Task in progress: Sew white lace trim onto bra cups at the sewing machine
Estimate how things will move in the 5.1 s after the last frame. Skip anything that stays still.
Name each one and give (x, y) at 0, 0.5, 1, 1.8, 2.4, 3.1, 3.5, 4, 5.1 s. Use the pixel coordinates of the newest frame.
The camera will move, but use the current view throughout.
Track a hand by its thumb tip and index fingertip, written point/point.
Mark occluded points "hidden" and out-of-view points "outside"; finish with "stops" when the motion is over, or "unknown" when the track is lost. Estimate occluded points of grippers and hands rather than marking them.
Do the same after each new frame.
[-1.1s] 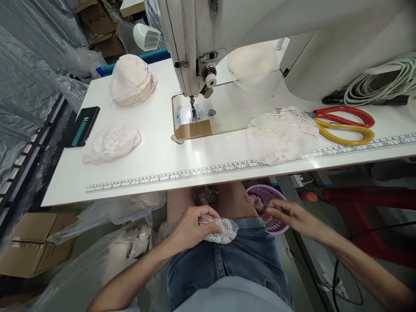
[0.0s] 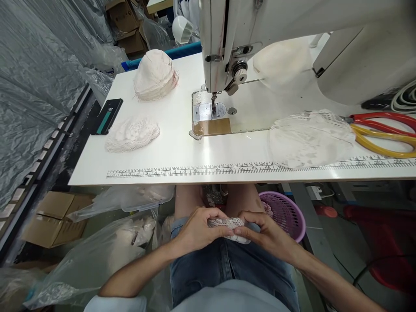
left hand: (236, 232)/(230, 226) (231, 221)/(229, 226) (230, 221)/(232, 227) (231, 227)/(232, 228) (230, 227)/(231, 230) (230, 227)/(229, 228) (226, 222)/(221, 225) (225, 223)/(216, 223) (231, 221)/(227, 225)
right hand: (234, 229)/(241, 236) (234, 228)/(239, 235) (237, 226)/(234, 220) (236, 227)/(235, 228) (236, 227)/(234, 231) (230, 228)/(236, 235) (234, 230)/(239, 236) (237, 239)/(243, 244) (238, 236)/(250, 245)

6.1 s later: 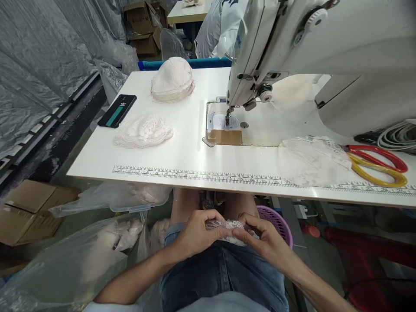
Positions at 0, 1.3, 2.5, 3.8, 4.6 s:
white lace piece: (231, 229) (206, 147) (204, 112) (208, 107) (207, 134)
left hand: (232, 229)/(226, 229) (226, 133)/(222, 132) (226, 136)/(221, 124) (226, 126)/(230, 128) (209, 118)/(210, 120)
right hand: (234, 227)/(242, 239) (245, 136)/(230, 138) (238, 133)/(231, 126) (238, 132)/(231, 129) (245, 127)/(239, 123)

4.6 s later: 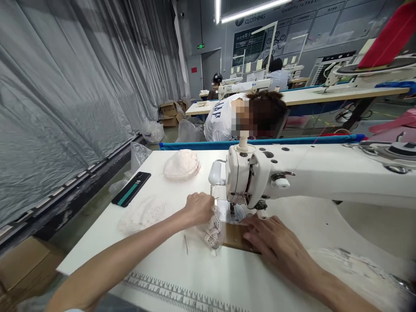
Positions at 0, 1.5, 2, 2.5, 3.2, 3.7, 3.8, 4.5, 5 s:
white lace piece: (208, 229) hidden hidden outside outside outside outside outside outside
sheer white mesh cup piece: (356, 277) (356, 277) (327, 307) outside outside outside outside outside outside

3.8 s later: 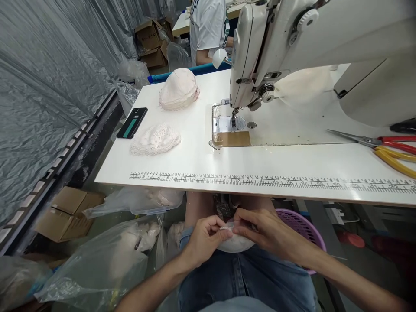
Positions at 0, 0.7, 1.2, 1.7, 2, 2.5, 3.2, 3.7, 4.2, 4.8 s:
left hand: (235, 231)/(227, 234) (234, 243)/(235, 244) (234, 247)/(231, 241) (236, 247)/(235, 244) (235, 243)/(233, 242) (236, 249)/(232, 243) (238, 248)/(233, 244) (230, 244)/(229, 240) (230, 248)/(229, 241) (228, 248)/(224, 247)
right hand: (236, 227)/(241, 231) (249, 263)/(233, 229) (240, 246)/(239, 247) (246, 245)/(247, 250) (248, 237)/(255, 253) (243, 248)/(247, 252) (246, 241)/(248, 250) (248, 240)/(248, 250) (245, 247)/(247, 252) (243, 248)/(242, 250)

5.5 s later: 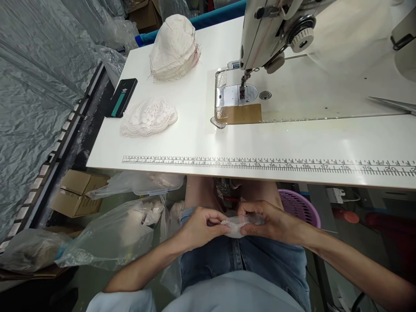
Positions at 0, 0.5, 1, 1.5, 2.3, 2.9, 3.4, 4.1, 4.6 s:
left hand: (232, 229)/(232, 227) (233, 224)/(231, 227) (232, 221)/(230, 227) (232, 228)/(232, 227) (231, 227)/(231, 228) (232, 225)/(231, 227) (231, 229)/(230, 228) (229, 226)/(227, 226) (222, 225)/(218, 226)
right hand: (240, 230)/(245, 229) (237, 231)/(242, 233) (237, 233)/(242, 230) (236, 229)/(242, 230) (233, 227)/(238, 230) (236, 228)/(240, 231) (243, 237)/(245, 236) (242, 239)/(242, 234) (241, 234)/(240, 235)

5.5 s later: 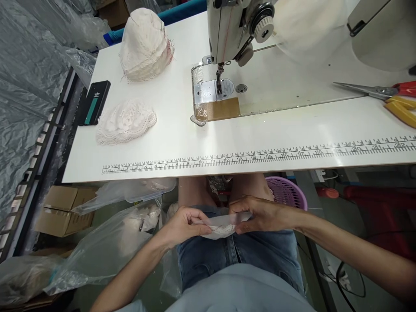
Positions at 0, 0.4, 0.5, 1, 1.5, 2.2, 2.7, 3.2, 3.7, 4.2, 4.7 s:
white lace piece: (221, 231) (221, 232) (222, 232) (219, 236) (219, 240) (218, 238) (215, 237) (217, 238) (216, 237) (216, 236) (216, 233)
left hand: (217, 230)/(213, 229) (215, 231)/(209, 230) (215, 230)/(210, 229) (212, 235)/(207, 232) (209, 241)/(200, 235) (211, 236)/(201, 233) (216, 233)/(206, 233) (214, 234)/(215, 227) (215, 233)/(215, 226) (217, 231)/(217, 226) (212, 229)/(218, 224)
right hand: (237, 233)/(236, 231) (240, 231)/(240, 230) (241, 231)/(239, 229) (236, 233)/(237, 235) (237, 235)/(237, 236) (233, 235)/(235, 237) (226, 238)/(234, 240) (234, 229)/(235, 237) (232, 238)/(233, 236) (226, 239)/(231, 235) (227, 230)/(231, 234)

